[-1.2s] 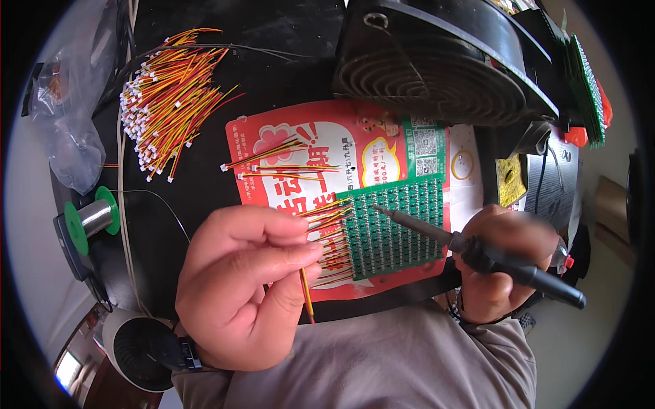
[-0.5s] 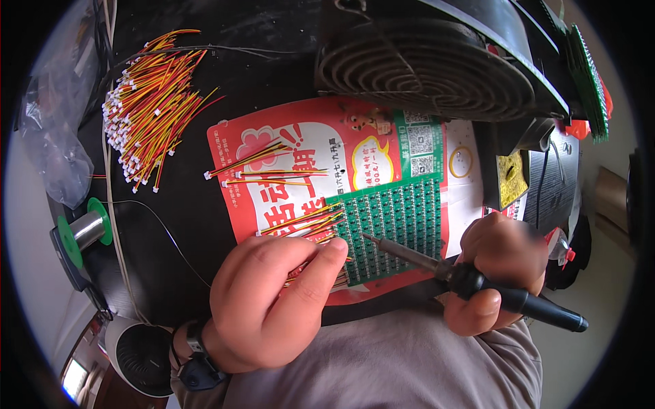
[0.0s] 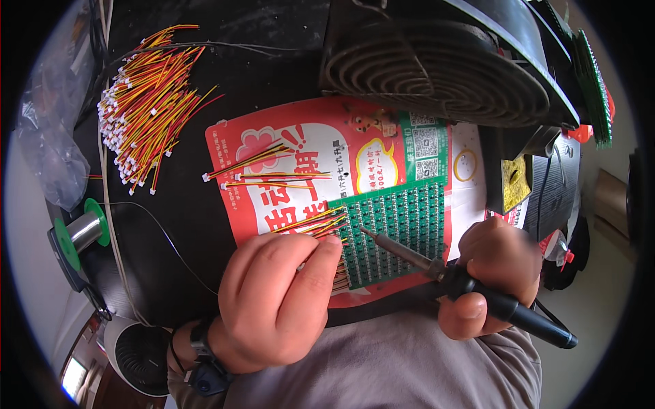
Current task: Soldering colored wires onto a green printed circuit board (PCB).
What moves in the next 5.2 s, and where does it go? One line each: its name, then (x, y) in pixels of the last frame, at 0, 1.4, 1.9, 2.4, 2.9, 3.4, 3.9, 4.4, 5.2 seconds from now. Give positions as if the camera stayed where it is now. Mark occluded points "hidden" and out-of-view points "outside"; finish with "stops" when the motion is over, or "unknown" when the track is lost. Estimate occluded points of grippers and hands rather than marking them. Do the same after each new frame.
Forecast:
black-handled soldering iron: (463, 283) hidden (444, 282) (445, 283) (453, 283) stops
red, yellow and black wire lead: (303, 265) (308, 251) (308, 252) (307, 253) (307, 253) (314, 260) (315, 260) (317, 258) (309, 262)

